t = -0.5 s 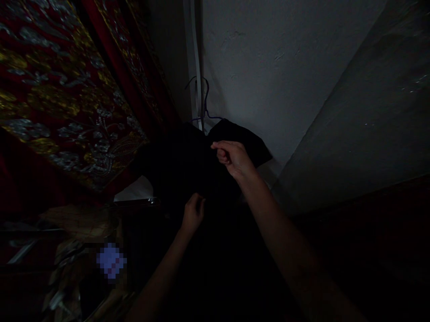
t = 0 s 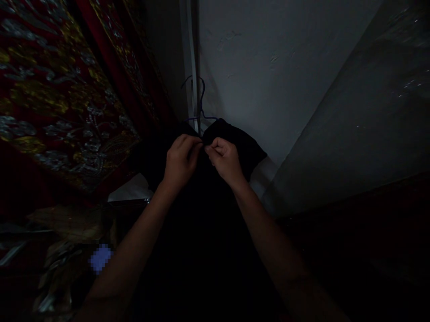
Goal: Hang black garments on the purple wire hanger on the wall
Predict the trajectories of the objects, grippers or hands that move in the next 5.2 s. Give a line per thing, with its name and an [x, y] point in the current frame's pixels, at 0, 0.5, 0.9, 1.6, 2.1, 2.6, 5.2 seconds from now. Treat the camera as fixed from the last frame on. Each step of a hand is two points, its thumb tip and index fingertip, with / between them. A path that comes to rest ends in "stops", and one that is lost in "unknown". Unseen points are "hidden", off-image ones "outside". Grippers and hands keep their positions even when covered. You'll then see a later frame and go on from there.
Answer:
black short-sleeved dress: [200, 213] [193, 209] [196, 225] [208, 227] [199, 232] [197, 229] [161, 230]
purple wire hanger: [202, 123] [202, 123] [202, 123] [202, 123] [202, 123] [202, 123] [144, 174]
left hand: [200, 143]/[203, 144] [132, 158]/[135, 160] [166, 184]/[165, 187] [199, 206]/[196, 213] [159, 186]/[159, 186] [148, 165]/[142, 171] [139, 181]/[140, 179]
right hand: [203, 146]/[208, 152] [201, 189]/[206, 195] [214, 190]/[216, 197] [221, 156]/[212, 152] [235, 150]/[241, 161] [236, 154]/[243, 164] [222, 160]/[222, 163]

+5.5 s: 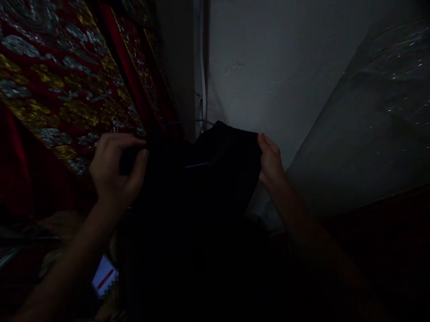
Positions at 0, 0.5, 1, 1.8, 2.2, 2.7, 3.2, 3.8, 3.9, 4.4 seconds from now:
black short-sleeved dress: [191, 215] [206, 218] [205, 222] [203, 225] [204, 225] [206, 226] [207, 227] [203, 224] stops
purple wire hanger: [188, 136] [202, 141] stops
left hand: [149, 155]/[151, 148] [200, 202]/[201, 201] [204, 214]/[197, 206] [201, 205]/[201, 206] [209, 214]/[207, 221] [209, 215]/[210, 220] [212, 215]/[211, 220] [202, 157]/[202, 160] [204, 145]/[204, 147] [204, 155]/[203, 160]
right hand: [257, 133]/[253, 138] [267, 155]/[263, 157] [204, 220]/[205, 213] [211, 217]/[212, 220] [211, 218]/[211, 221] [212, 218]/[211, 220] [213, 219]/[211, 219] [207, 213]/[207, 217] [207, 211]/[207, 215] [207, 153]/[209, 158]

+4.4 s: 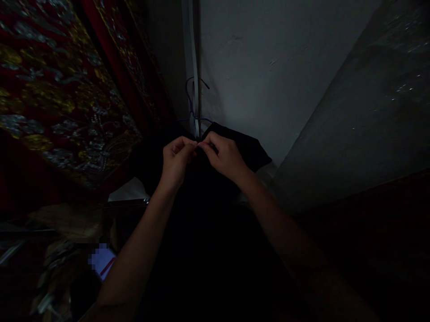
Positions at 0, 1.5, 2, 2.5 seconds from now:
black short-sleeved dress: [200, 215] [188, 242] [197, 238] [189, 230]
left hand: [198, 144]/[196, 150] [155, 194]/[159, 191] [187, 191]/[194, 177] [170, 200]/[171, 202]
right hand: [201, 142]/[203, 147] [199, 194]/[198, 198] [202, 207]/[191, 196] [221, 162]/[209, 155]

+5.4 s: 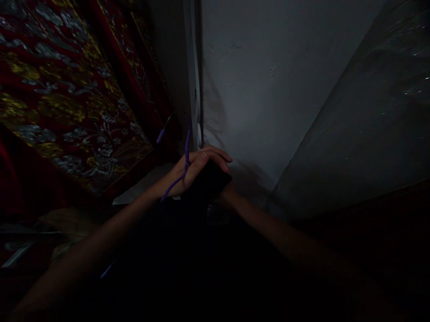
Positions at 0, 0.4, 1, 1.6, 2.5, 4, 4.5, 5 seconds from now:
black short-sleeved dress: [191, 233] [205, 210] [205, 211] [204, 218] [205, 217] [199, 220] [198, 219] [199, 228]
purple wire hanger: [183, 179] [224, 132] [203, 125] [206, 139] stops

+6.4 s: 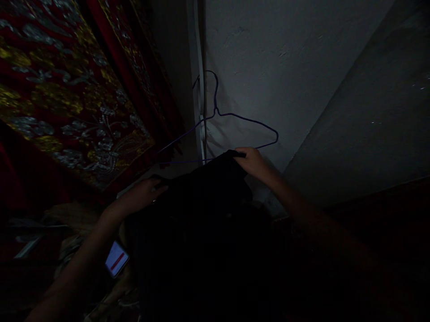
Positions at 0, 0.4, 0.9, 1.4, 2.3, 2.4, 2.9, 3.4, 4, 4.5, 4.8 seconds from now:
black short-sleeved dress: [200, 233] [209, 231] [225, 211] [210, 216] [172, 233] [168, 235] [194, 207] [207, 210] [206, 216] stops
purple wire hanger: [216, 136] [216, 136] [206, 127] [208, 131] [159, 180] [153, 186] [188, 119] [200, 132] stops
left hand: [170, 190]/[166, 189] [180, 145]/[187, 135] [170, 133]/[172, 131] [158, 135]/[159, 138] unknown
right hand: [234, 157]/[231, 160] [234, 167]/[227, 166] [260, 126]/[258, 138] [276, 124]/[254, 142] [225, 172]/[219, 159] [224, 171]/[219, 160] [262, 108]/[252, 113] [266, 149]/[271, 145] [204, 201]/[208, 207] [206, 146]/[207, 155] [202, 126]/[202, 138]

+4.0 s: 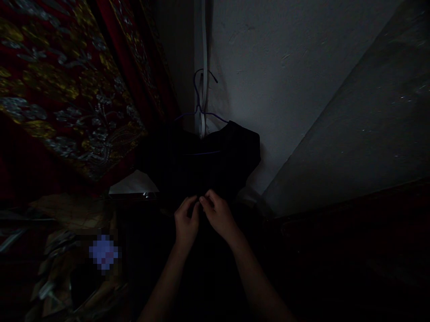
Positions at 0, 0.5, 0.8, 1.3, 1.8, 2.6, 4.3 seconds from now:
black short-sleeved dress: [202, 213] [204, 212] [202, 211] [199, 210] [193, 217] [207, 225] [182, 226]
left hand: [197, 203]/[200, 199] [200, 199]/[203, 199] [203, 179]/[205, 173] [172, 119]/[173, 124] [158, 176]/[166, 181] [202, 194]/[207, 191] [146, 160]/[142, 167]
right hand: [200, 197]/[203, 204] [205, 143]/[206, 151] [203, 121]/[202, 134] [198, 155]/[201, 164] [204, 186]/[204, 196] [224, 155]/[219, 151] [223, 150]/[232, 159]

